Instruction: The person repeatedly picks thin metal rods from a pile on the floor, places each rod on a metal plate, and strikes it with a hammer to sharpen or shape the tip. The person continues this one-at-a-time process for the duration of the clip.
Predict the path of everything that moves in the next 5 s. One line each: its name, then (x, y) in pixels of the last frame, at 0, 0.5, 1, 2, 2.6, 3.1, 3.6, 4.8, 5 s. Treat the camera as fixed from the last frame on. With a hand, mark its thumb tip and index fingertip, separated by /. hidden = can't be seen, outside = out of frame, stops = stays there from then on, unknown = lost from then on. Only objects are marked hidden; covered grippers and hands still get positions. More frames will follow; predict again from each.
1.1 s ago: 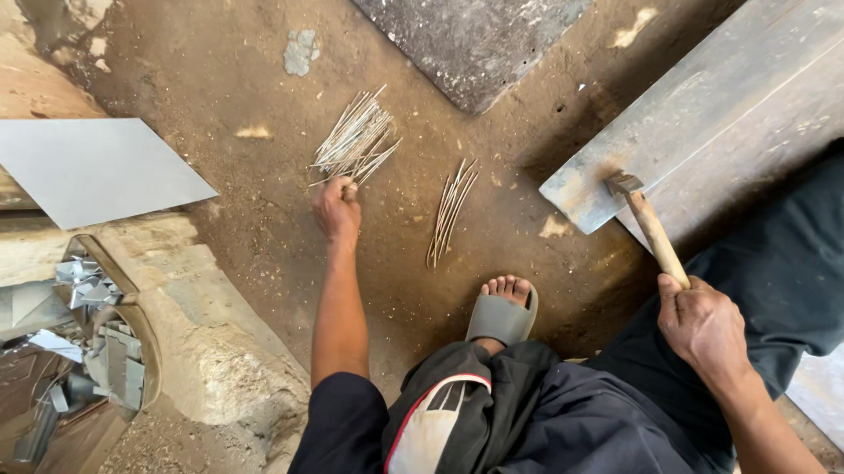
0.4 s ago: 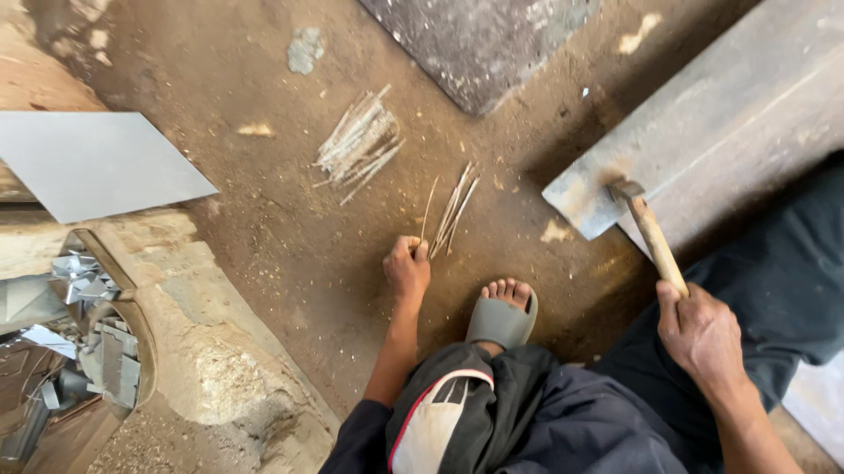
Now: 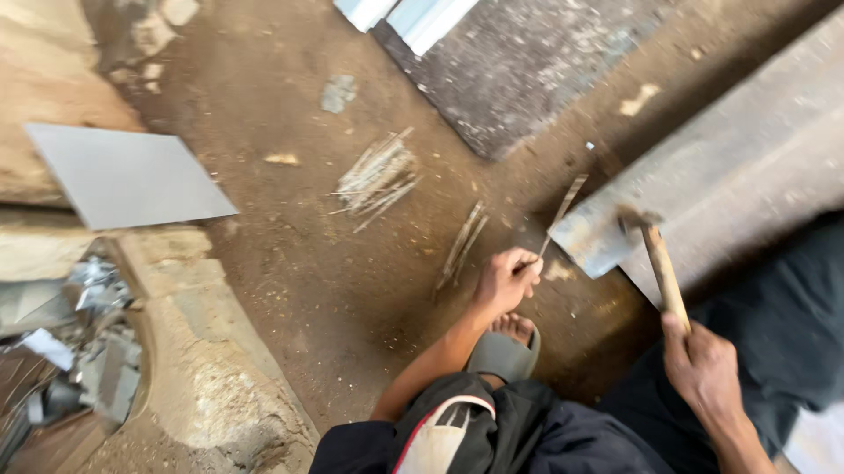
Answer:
wooden-handled hammer: (661, 267) (691, 262) (674, 288) (687, 268) (693, 252) (690, 255) (688, 266) (660, 311) (667, 324)
thin metal rod: (562, 215) (604, 242) (604, 239) (600, 240) (603, 235) (601, 237) (603, 240) (574, 218) (600, 246)
left hand: (532, 264)/(534, 259) (566, 269)/(567, 262) (566, 268)/(567, 262) (561, 269)/(564, 263) (556, 269)/(563, 260) (560, 270)/(562, 265) (559, 269)/(559, 266) (559, 270)/(560, 271) (595, 290)/(603, 286)
right hand: (667, 316)/(678, 344) (693, 310)/(695, 344) (682, 330)/(687, 357) (687, 308)/(695, 336) (694, 304)/(704, 337) (691, 306)/(701, 340) (687, 318)/(697, 348) (654, 344)/(669, 340) (604, 309)/(599, 295)

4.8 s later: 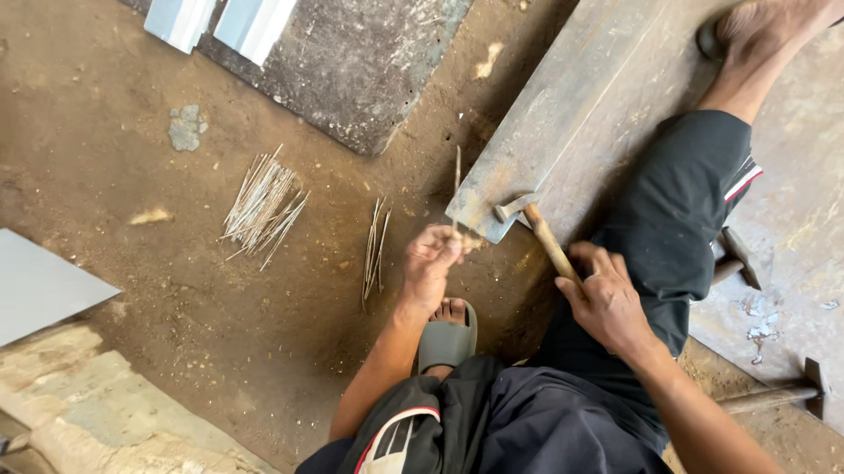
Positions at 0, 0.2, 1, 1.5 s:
wooden-handled hammer: (554, 250) (556, 263) (556, 263) (562, 206)
thin metal rod: (458, 188) (484, 210) (485, 196) (485, 190)
left hand: (460, 241)/(461, 242) (492, 252)/(498, 246) (470, 264)/(472, 262) (467, 230)/(465, 227)
right hand: (560, 279)/(571, 270) (506, 266)/(499, 254) (578, 236)/(585, 213) (564, 243)/(580, 260)

